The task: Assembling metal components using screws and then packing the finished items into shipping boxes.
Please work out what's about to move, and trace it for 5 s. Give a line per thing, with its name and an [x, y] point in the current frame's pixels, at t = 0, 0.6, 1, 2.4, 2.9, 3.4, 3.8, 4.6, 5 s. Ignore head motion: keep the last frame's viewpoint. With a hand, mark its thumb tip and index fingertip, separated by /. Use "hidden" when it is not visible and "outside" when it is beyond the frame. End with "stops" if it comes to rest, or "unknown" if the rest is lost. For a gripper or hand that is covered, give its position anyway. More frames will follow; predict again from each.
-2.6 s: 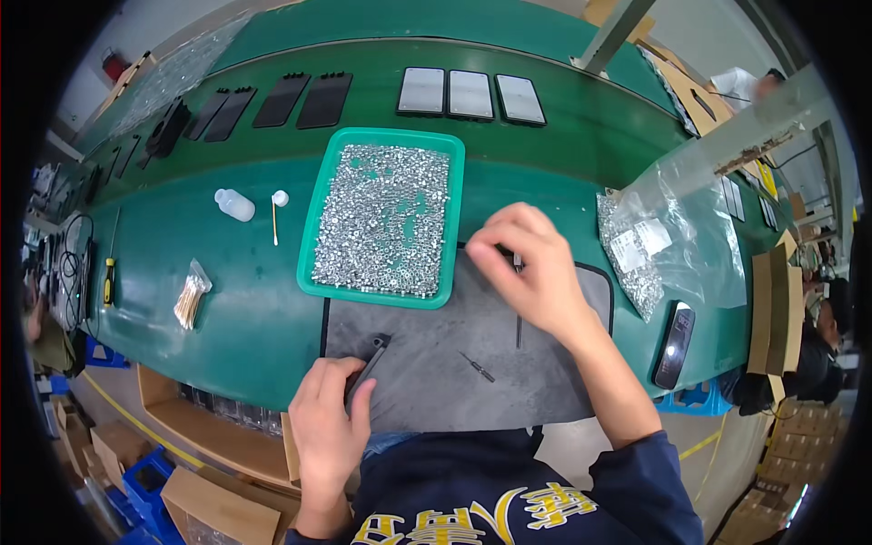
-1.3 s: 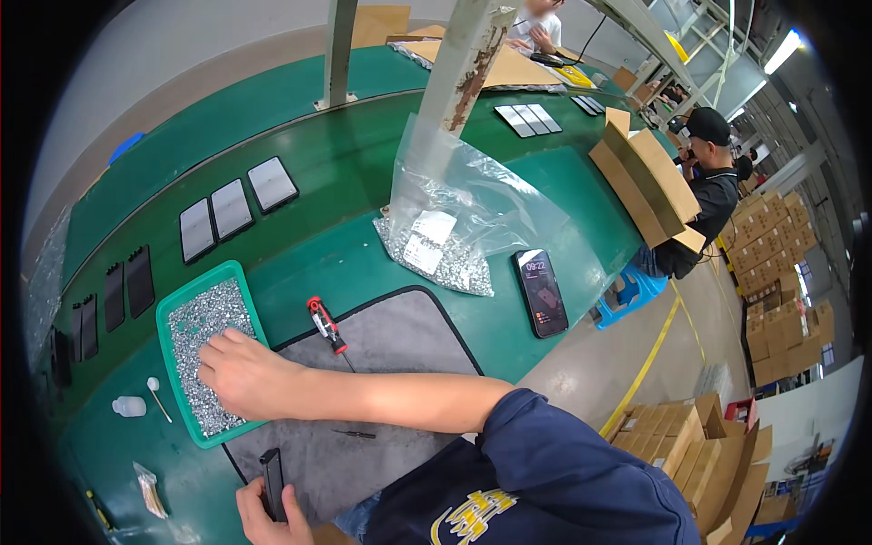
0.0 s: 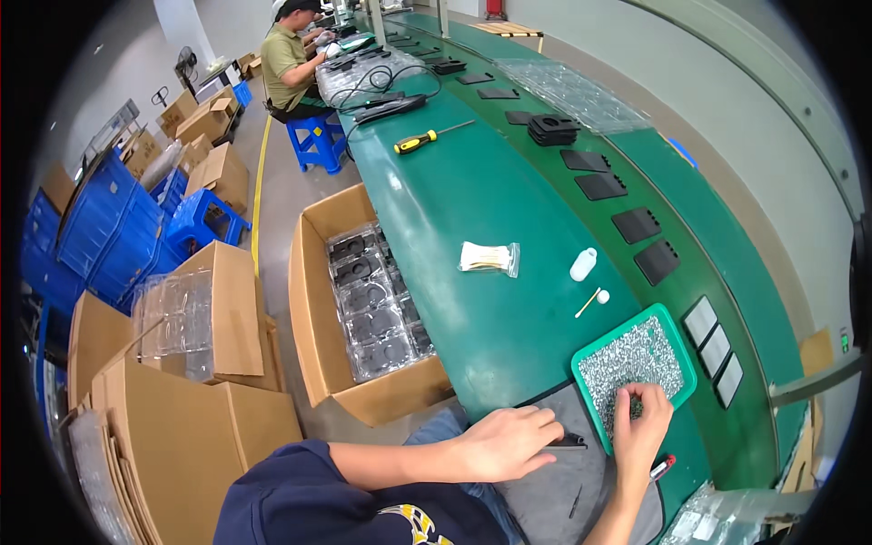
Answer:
black metal plate with hinge lugs: [559, 441] hidden hidden [542, 418] [545, 434] [572, 452] [569, 500] [558, 475] [556, 476]
right hand: [623, 399]/[627, 397] [620, 400]/[626, 400] [620, 401]/[627, 402] [734, 368]/[743, 365] [749, 407]/[748, 409] [614, 467]/[609, 466] [648, 450]/[644, 440] [588, 500]/[589, 495] [576, 496]/[575, 493]

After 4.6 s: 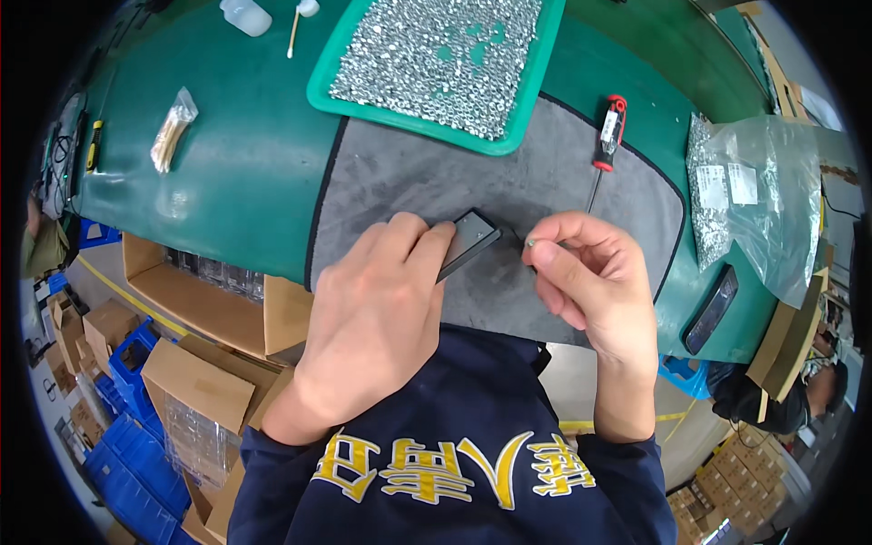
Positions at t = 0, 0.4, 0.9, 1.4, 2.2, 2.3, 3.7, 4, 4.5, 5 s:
black metal plate with hinge lugs: [461, 245] [463, 246] [488, 240] [482, 226] [448, 205] [451, 201] [473, 212] [470, 214] [453, 213] [442, 240]
red and black screwdriver: [606, 147] [606, 147] [606, 147] [606, 147] [720, 133] [726, 136] [493, 216] [478, 265] [441, 275] [468, 310]
small silver nut: [529, 243] [505, 236] hidden hidden [467, 208] [471, 205] hidden hidden hidden hidden
left hand: [426, 282]/[448, 229] [430, 285]/[449, 232] [455, 275]/[458, 241] [441, 268]/[444, 240] [413, 235]/[419, 227] [417, 234]/[423, 227] [419, 235]/[436, 213] [420, 236]/[436, 212] [415, 234]/[425, 222] [408, 251]/[438, 211]
right hand: [533, 253]/[528, 243] [513, 252]/[511, 249] [536, 241]/[541, 229] [576, 224]/[578, 193] [707, 111]/[679, 57] [715, 108]/[686, 52] [763, 180]/[662, 295] [661, 424]/[584, 415] [472, 491]/[465, 452] [324, 494]/[407, 458]

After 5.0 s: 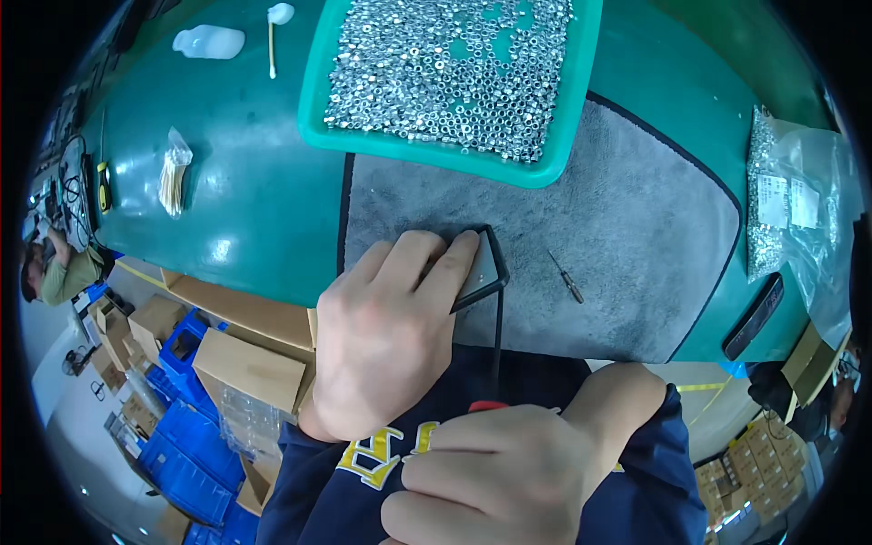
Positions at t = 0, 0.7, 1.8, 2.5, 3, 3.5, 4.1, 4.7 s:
black metal plate with hinge lugs: [473, 275] [467, 300] [463, 279] [467, 260] hidden outside stops
black metal plate with hinge lugs: hidden hidden hidden outside outside outside outside [595, 437]
red and black screwdriver: [490, 405] [485, 392] [483, 393] [528, 365] [676, 173] [655, 162] [649, 159] [693, 174]
right hand: outside/[433, 519] [345, 541]/[427, 519] outside/[455, 528] outside/[521, 538] [684, 119]/[673, 125] [645, 132]/[651, 127] [642, 130]/[648, 126] [695, 180]/[613, 115]

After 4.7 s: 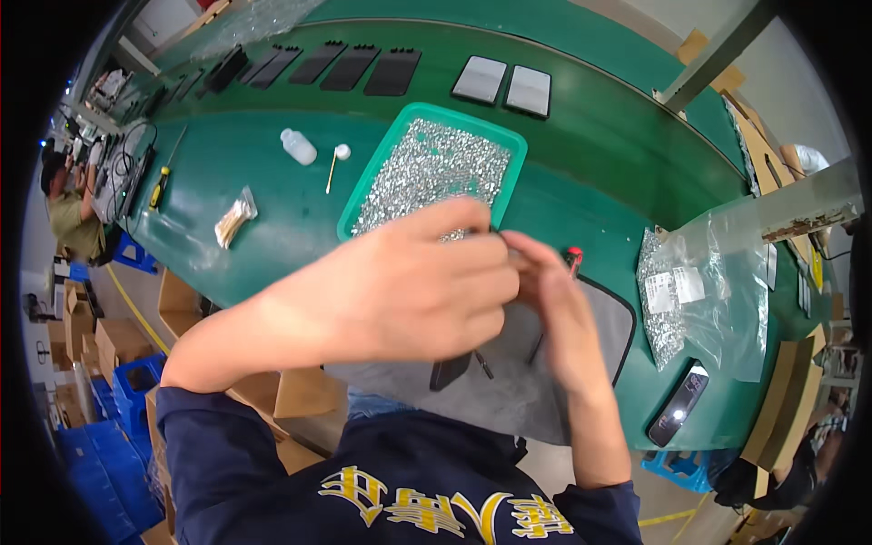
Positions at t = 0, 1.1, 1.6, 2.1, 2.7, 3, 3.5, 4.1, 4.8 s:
black metal plate with hinge lugs: [456, 357] [430, 347] [439, 336] [448, 339] [434, 338] [434, 338] [445, 333] [424, 331] [427, 332]
red and black screwdriver: [574, 262] [574, 262] [574, 262] [574, 262] [574, 262] [574, 262] [551, 301] [566, 273] [426, 328]
left hand: [460, 289]/[459, 302] [412, 365]/[433, 335] [416, 357]/[430, 332] [425, 357]/[434, 329] [411, 355]/[429, 320] [407, 355]/[424, 322] [415, 358]/[426, 326] [388, 350]/[414, 326] [388, 353]/[412, 330]
right hand: [541, 266]/[503, 242] [453, 207]/[446, 188] [455, 195]/[454, 189] [503, 317]/[503, 304] [474, 360]/[470, 347] [463, 358]/[463, 342] [551, 279]/[573, 250] [612, 207]/[548, 232] [476, 269]/[491, 371]

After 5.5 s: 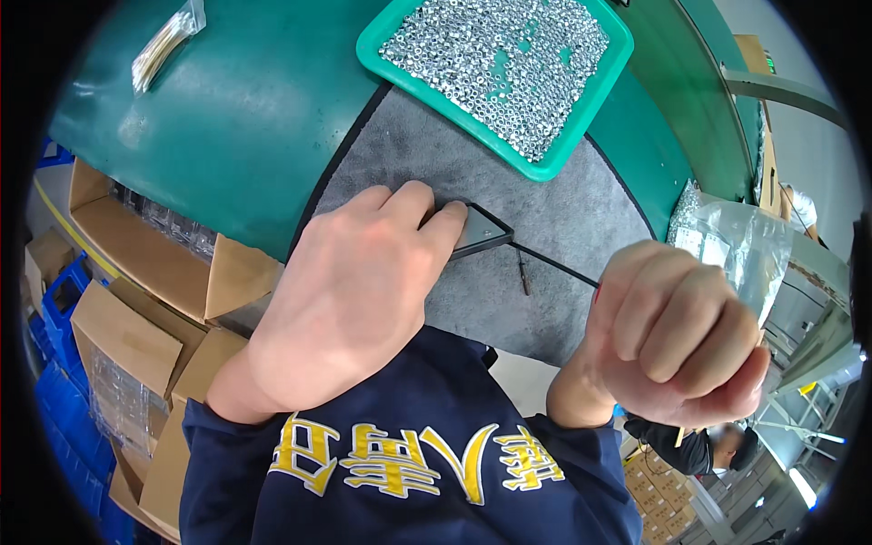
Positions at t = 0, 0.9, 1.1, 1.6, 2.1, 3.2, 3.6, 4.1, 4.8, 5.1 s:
black metal plate with hinge lugs: [477, 232] [443, 257] [438, 261] [426, 264] [423, 270] [658, 15] [640, 13] stops
black metal plate with hinge lugs: outside outside outside outside outside outside outside outside [622, 217] [560, 238]
red and black screwdriver: [597, 287] [481, 344] [471, 353] [463, 357] [457, 365] [645, 222] [647, 219] [646, 216] [684, 272] [684, 272]
left hand: [403, 254]/[443, 220] [401, 258]/[446, 217] [397, 259]/[444, 215] [387, 265]/[439, 218] [390, 264]/[440, 220] [648, 9]/[629, 7] [639, 1]/outside outside [586, 160]/[601, 183] [570, 252]/[631, 220]
right hand: [761, 353]/[679, 410] [438, 524]/[481, 480] [423, 529]/[480, 488] [451, 529]/[503, 483] [425, 512]/[494, 473] [610, 158]/[610, 158] [617, 158]/[620, 157] [614, 155]/[617, 156] [663, 188]/[621, 151] [572, 190]/[510, 183]

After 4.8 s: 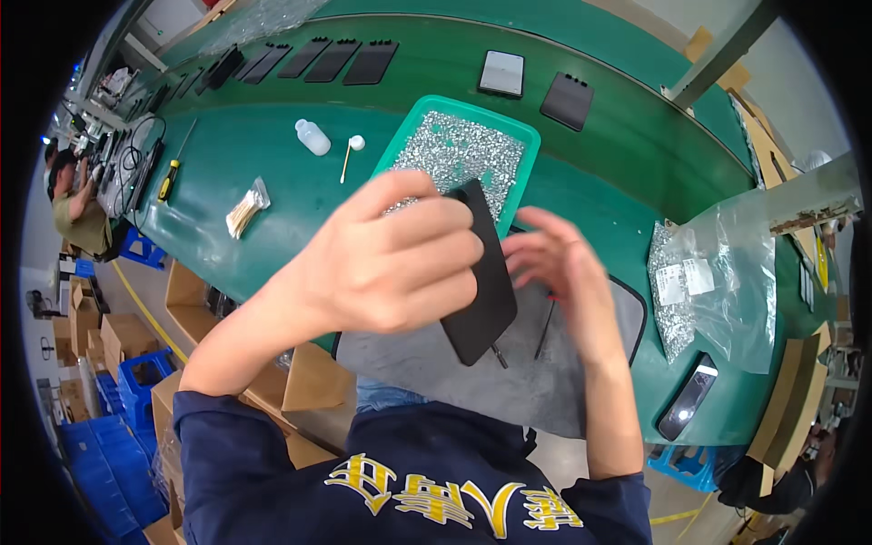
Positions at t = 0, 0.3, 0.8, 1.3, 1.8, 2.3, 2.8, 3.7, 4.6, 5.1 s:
black metal plate with hinge lugs: [477, 272] [471, 303] [425, 326] [450, 318] [461, 319] [472, 320] [468, 318] [474, 318] [479, 319] [481, 315]
red and black screwdriver: [553, 298] [553, 298] [553, 298] [553, 298] [553, 298] [553, 298] [563, 273] [497, 313] [510, 363] [447, 336]
small silver nut: hidden hidden hidden [463, 185] [488, 327] hidden hidden hidden hidden hidden
left hand: [449, 249]/[453, 258] [442, 302]/[454, 269] [412, 344]/[426, 310] [427, 335]/[436, 315] [424, 339]/[437, 315] [423, 341]/[436, 321] [422, 338]/[434, 321] [421, 339]/[433, 321] [420, 338]/[436, 319] [425, 345]/[436, 331]
right hand: [561, 242]/[526, 230] [479, 271]/[451, 280] [489, 196]/[498, 192] [478, 185]/[483, 180] [490, 328]/[490, 321] [484, 334]/[488, 318] [576, 258]/[586, 235] [578, 254]/[557, 347] [568, 402]/[525, 435] [433, 378]/[460, 424]

